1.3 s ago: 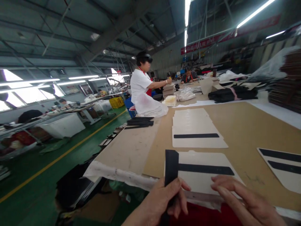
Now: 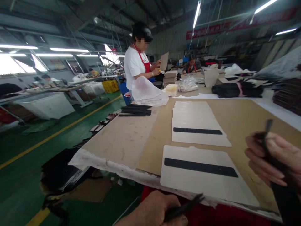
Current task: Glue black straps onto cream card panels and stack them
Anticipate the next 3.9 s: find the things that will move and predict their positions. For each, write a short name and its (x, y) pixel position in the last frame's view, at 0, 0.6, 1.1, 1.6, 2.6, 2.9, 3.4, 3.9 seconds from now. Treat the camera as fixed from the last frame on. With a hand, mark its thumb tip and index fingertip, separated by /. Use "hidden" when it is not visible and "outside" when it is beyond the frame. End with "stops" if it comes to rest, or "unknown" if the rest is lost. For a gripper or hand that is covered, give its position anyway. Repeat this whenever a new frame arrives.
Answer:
bunch of black straps: (181, 209) (162, 170) (164, 172) (161, 171) (155, 171) (155, 171) (156, 167) (159, 159)
black strap: hidden (202, 158) (199, 155) (197, 151) (192, 152) stops
left hand: (184, 219)/(176, 223) (171, 174)/(172, 162) (172, 177)/(172, 161) (169, 175)/(172, 160) (160, 174)/(169, 160) (159, 174)/(168, 160) (165, 170)/(170, 155) (177, 162)/(179, 149)

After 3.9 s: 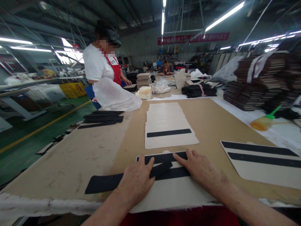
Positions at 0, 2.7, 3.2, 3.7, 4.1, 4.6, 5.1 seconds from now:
bunch of black straps: (129, 178) (133, 151) (130, 172) outside (137, 211) (133, 205) outside
cream card panel with black back: (170, 132) (170, 132) (172, 146) (171, 177) stops
black strap: hidden hidden hidden hidden hidden (141, 207) (218, 179)
left hand: (151, 175)/(153, 158) (137, 150)/(138, 152) (146, 163)/(147, 155) (129, 221)/(161, 223) (131, 204)/outside (126, 219)/outside outside
right hand: (192, 163)/(174, 155) (253, 169)/(256, 153) (195, 164)/(194, 156) outside/(190, 217) (152, 201)/(154, 169) (138, 216)/outside (199, 156)/(194, 161)

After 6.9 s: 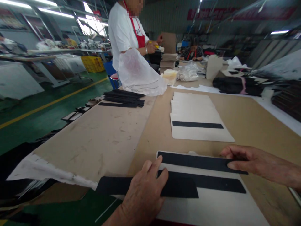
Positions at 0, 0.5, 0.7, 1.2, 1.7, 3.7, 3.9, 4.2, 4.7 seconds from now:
bunch of black straps: (148, 186) (142, 186) (143, 186) (142, 183) (149, 172) (146, 150) (158, 139) (153, 160) (182, 218)
cream card panel with black back: (205, 188) (205, 188) (205, 188) (205, 188) (205, 188) outside (295, 177) stops
cream card panel with black back: (198, 125) (198, 125) (198, 125) (198, 125) (198, 125) (198, 125) (199, 124) (201, 141) (201, 185)
black strap: (201, 163) (191, 161) (190, 161) (189, 160) (188, 158) outside (292, 167) stops
left hand: (155, 192)/(166, 170) (149, 186)/(163, 169) (147, 187)/(163, 169) (152, 185)/(165, 163) (167, 174)/(174, 155) (165, 146)/(168, 142) (174, 137)/(176, 131) (169, 163)/(174, 152) outside
right hand: (225, 161)/(224, 161) (232, 162)/(234, 162) (228, 160)/(232, 162) (229, 160)/(229, 165) (232, 175)/(204, 159) outside (236, 142)/(229, 134) (229, 164)/(225, 153) (245, 225)/(225, 210)

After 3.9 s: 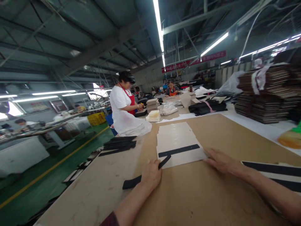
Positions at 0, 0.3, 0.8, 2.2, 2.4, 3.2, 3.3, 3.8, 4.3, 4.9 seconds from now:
bunch of black straps: (147, 174) (143, 196) outside outside outside outside outside (146, 225) outside outside
cream card panel with black back: (179, 150) (182, 165) (185, 210) stops
black strap: hidden hidden hidden hidden (216, 181) (180, 188) (180, 188) (179, 188) stops
left hand: (159, 168)/(161, 162) (156, 196)/(161, 183) outside outside outside outside/(156, 206) outside/(156, 207) outside/(155, 209) outside/(155, 208) outside/(154, 208)
right hand: (207, 158)/(204, 152) (211, 181)/(209, 172) outside/(194, 224) unknown

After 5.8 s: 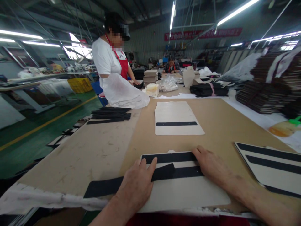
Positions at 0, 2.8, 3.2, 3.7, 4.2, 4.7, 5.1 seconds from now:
bunch of black straps: (131, 181) (156, 134) (157, 146) (154, 148) (151, 207) (174, 212) (179, 214)
cream card panel with black back: (177, 124) (178, 124) (177, 130) (179, 138) (183, 174) stops
left hand: (146, 179)/(155, 158) (158, 134)/(160, 132) (159, 144)/(160, 140) (155, 151)/(156, 146) (152, 201)/(167, 199) (171, 204)/outside (177, 208)/outside
right hand: (205, 159)/(194, 156) (201, 135)/(199, 131) (198, 151)/(198, 143) (201, 153)/(198, 149) (210, 197)/(198, 175) (189, 204)/(179, 174) (193, 197)/(183, 171)

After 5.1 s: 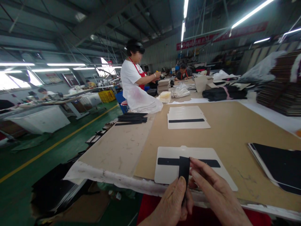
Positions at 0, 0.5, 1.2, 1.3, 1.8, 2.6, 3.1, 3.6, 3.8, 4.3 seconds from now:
bunch of black straps: (183, 182) (180, 182) (156, 179) (155, 170) (154, 171) (155, 170) (151, 171) (149, 172) (150, 172) (151, 168)
black strap: hidden (187, 176) (222, 159) (210, 153) (188, 151) (186, 151) (188, 150) (186, 151) stops
left hand: (181, 175)/(191, 210) (182, 174)/(193, 202) (162, 180)/(165, 178) (162, 172)/(167, 167) (165, 170)/(166, 161) (166, 170)/(166, 163) (163, 170)/(165, 161) (159, 170)/(164, 159) (159, 170)/(164, 159) (163, 163)/(166, 149)
right hand: (194, 171)/(189, 158) (196, 175)/(192, 165) (196, 138)/(199, 139) (181, 143)/(184, 144) (166, 148)/(167, 149) (166, 150)/(166, 151) (206, 146)/(209, 148) (210, 149)/(212, 149) (209, 148)/(211, 149) (212, 151)/(205, 151)

